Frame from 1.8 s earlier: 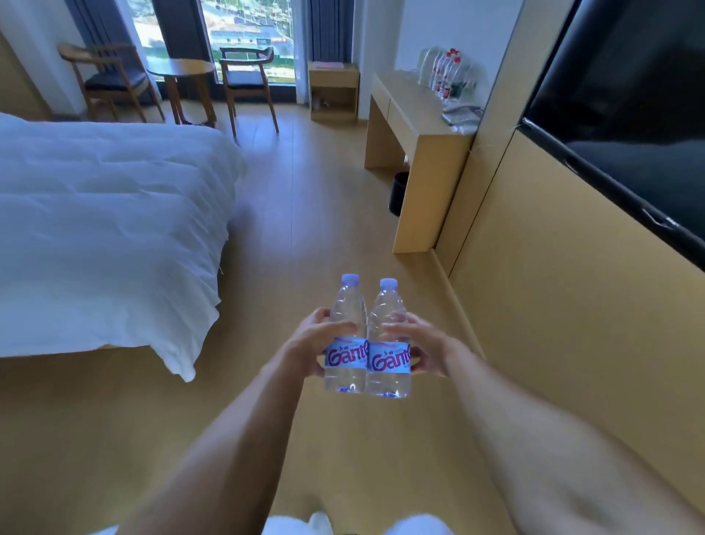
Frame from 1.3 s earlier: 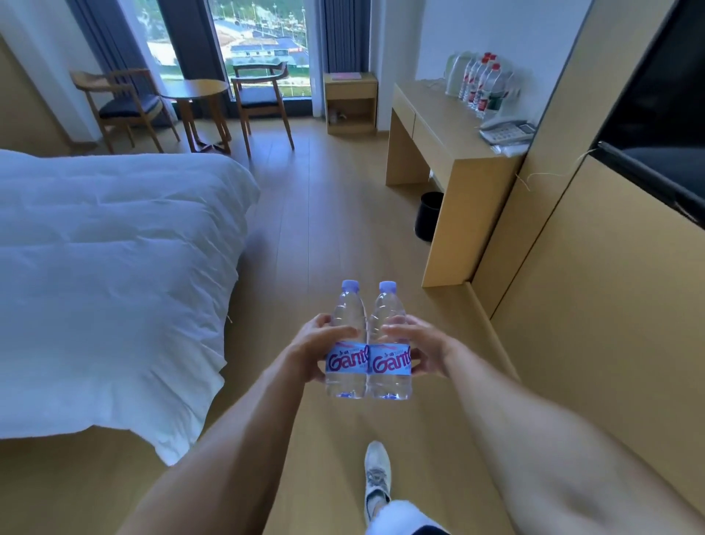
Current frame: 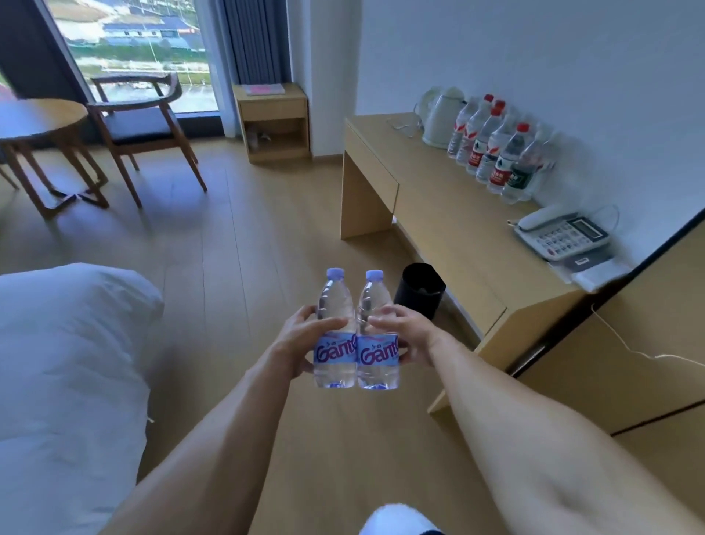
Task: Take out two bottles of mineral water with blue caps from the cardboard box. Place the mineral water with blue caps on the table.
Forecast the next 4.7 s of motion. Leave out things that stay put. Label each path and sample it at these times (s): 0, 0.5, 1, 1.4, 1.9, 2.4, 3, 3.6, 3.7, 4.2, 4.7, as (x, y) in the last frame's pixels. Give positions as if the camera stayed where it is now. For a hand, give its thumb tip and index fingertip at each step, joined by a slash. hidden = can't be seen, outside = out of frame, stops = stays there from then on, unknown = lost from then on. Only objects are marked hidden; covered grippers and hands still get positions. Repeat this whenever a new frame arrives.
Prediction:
blue-capped water bottle: (335, 332) (300, 217) (311, 160) (352, 126) (408, 113) (434, 120) (437, 121) stops
blue-capped water bottle: (377, 334) (330, 223) (334, 167) (368, 139) (420, 128) (445, 124) (445, 122) stops
left hand: (348, 324)/(334, 313) (310, 214)/(300, 212) (319, 159)/(313, 158) (360, 134)/(361, 131) (414, 119)/(419, 121) (433, 135)/(442, 124) (436, 135)/(449, 122) (444, 127)/(452, 120) stops
right hand: (366, 324)/(372, 318) (322, 216)/(327, 219) (329, 162)/(334, 166) (370, 143)/(377, 144) (421, 133)/(435, 137) (442, 138)/(461, 135) (447, 136)/(469, 131) (452, 131)/(465, 129) (453, 131)/(467, 128) stops

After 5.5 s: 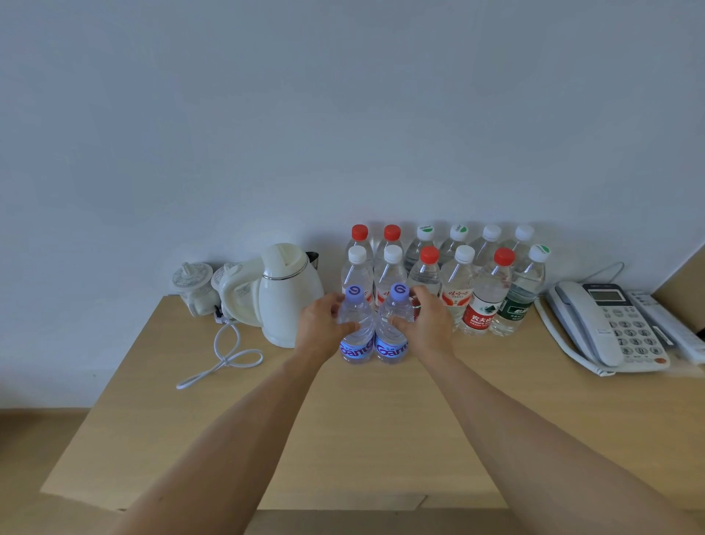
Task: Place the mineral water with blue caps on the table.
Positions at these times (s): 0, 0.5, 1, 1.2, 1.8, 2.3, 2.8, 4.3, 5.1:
left hand: (356, 326)/(347, 303) (358, 325)/(345, 302) (354, 331)/(342, 299) (343, 327)/(332, 298) (319, 331)/(312, 297) (527, 343)/(519, 304) outside unknown
right hand: (389, 319)/(405, 296) (389, 320)/(406, 297) (398, 324)/(415, 296) (410, 325)/(426, 300) (454, 351)/(468, 327) (658, 417)/(665, 385) unknown

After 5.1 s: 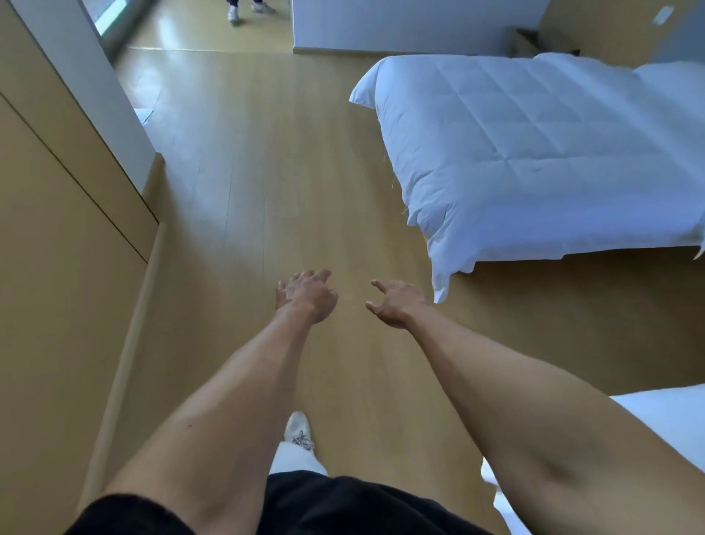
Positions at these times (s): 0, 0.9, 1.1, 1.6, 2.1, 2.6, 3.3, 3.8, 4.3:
left hand: (330, 290)/(327, 271) (302, 122)/(299, 119) (306, 99)/(302, 97) (298, 58)/(298, 58) (301, 29)/(301, 30) (316, 1)/(315, 2) outside outside outside
right hand: (366, 301)/(374, 280) (317, 128)/(323, 124) (317, 105)/(323, 103) (309, 63)/(316, 62) (310, 32)/(317, 34) (322, 5)/(327, 7) outside outside outside

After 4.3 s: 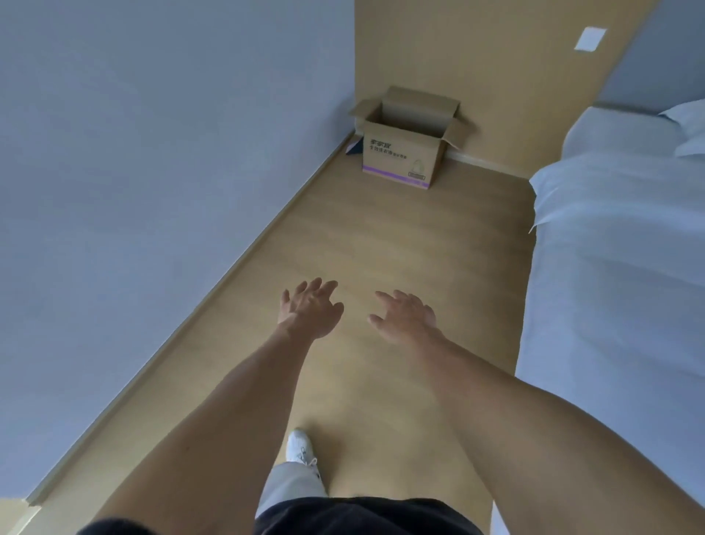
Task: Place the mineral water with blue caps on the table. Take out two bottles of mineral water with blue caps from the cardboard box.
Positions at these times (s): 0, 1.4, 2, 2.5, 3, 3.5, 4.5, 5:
blue-capped water bottle: hidden (423, 147) (423, 147) (423, 147) (423, 147) (423, 147) (412, 146) (410, 123)
blue-capped water bottle: hidden (434, 149) (434, 149) (434, 149) (434, 149) (434, 149) (430, 151) (419, 135)
left hand: (339, 300)/(333, 279) (376, 78)/(376, 74) (395, 67)/(398, 67) (410, 75)/(412, 76) (416, 115)/(416, 115) (416, 154)/(417, 150) (411, 153)/(409, 151) (410, 130)/(409, 128)
right hand: (369, 314)/(377, 291) (388, 86)/(395, 83) (411, 71)/(418, 71) (420, 77)/(429, 80) (424, 112)/(433, 116) (426, 151)/(438, 152) (426, 154)/(434, 152) (419, 137)/(424, 137)

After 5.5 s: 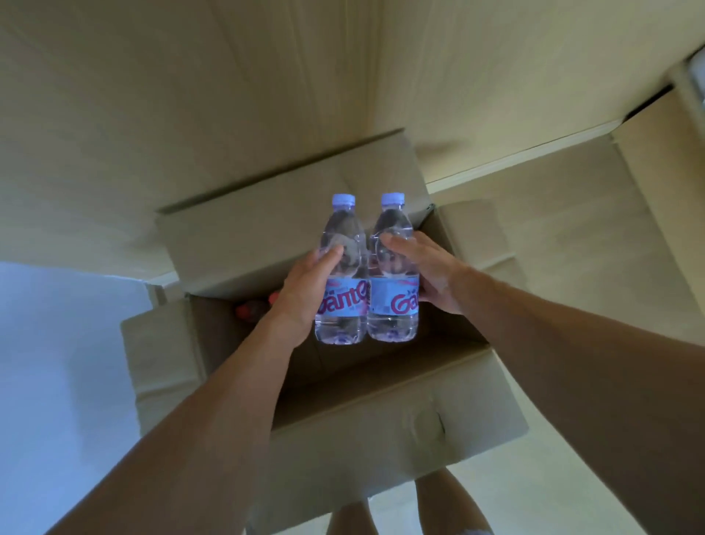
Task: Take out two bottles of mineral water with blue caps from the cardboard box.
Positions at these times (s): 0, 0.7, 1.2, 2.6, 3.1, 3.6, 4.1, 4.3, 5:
blue-capped water bottle: (342, 274) (583, 386) hidden hidden hidden hidden hidden hidden hidden
blue-capped water bottle: (393, 271) (659, 427) hidden hidden hidden hidden hidden hidden hidden
left hand: (342, 247)/(352, 256) (596, 379)/(566, 329) unknown
right hand: (378, 242)/(384, 245) (664, 414)/(617, 345) unknown

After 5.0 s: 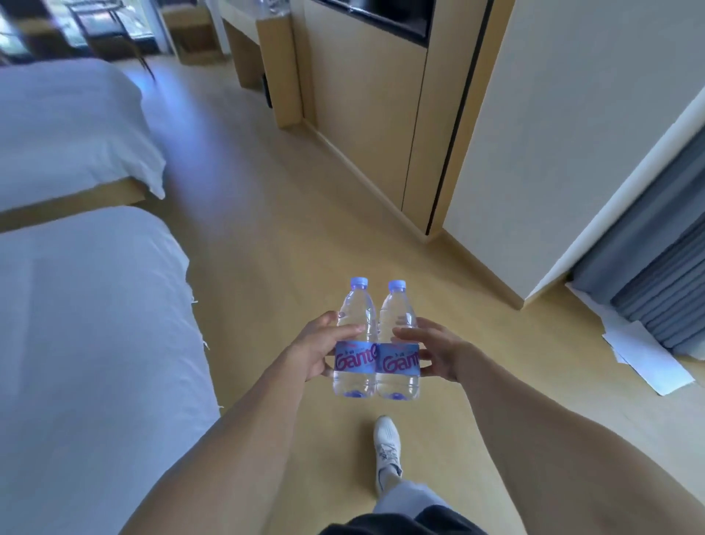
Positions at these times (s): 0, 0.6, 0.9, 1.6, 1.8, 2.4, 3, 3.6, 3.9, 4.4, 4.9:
blue-capped water bottle: (356, 342) (326, 220) (304, 176) (257, 115) (245, 104) (227, 79) (203, 49) (188, 28) (191, 21) (200, 3) outside
blue-capped water bottle: (398, 344) (356, 220) (331, 178) (279, 121) (264, 105) (244, 80) (219, 51) (202, 29) (204, 22) (211, 4) outside
left hand: (367, 329)/(352, 316) (334, 206)/(324, 212) (309, 164)/(304, 171) (260, 106)/(258, 112) (247, 96)/(244, 101) (228, 71)/(226, 76) (204, 43)/(203, 48) (189, 22)/(187, 27) (192, 14)/(190, 19) outside/(201, 1) outside
right hand: (392, 336)/(393, 327) (350, 212)/(349, 214) (325, 171)/(326, 173) (274, 114)/(276, 119) (259, 99)/(262, 104) (238, 74)/(243, 80) (214, 46)/(219, 52) (197, 25)/(200, 28) (200, 17)/(203, 23) outside/(211, 3) outside

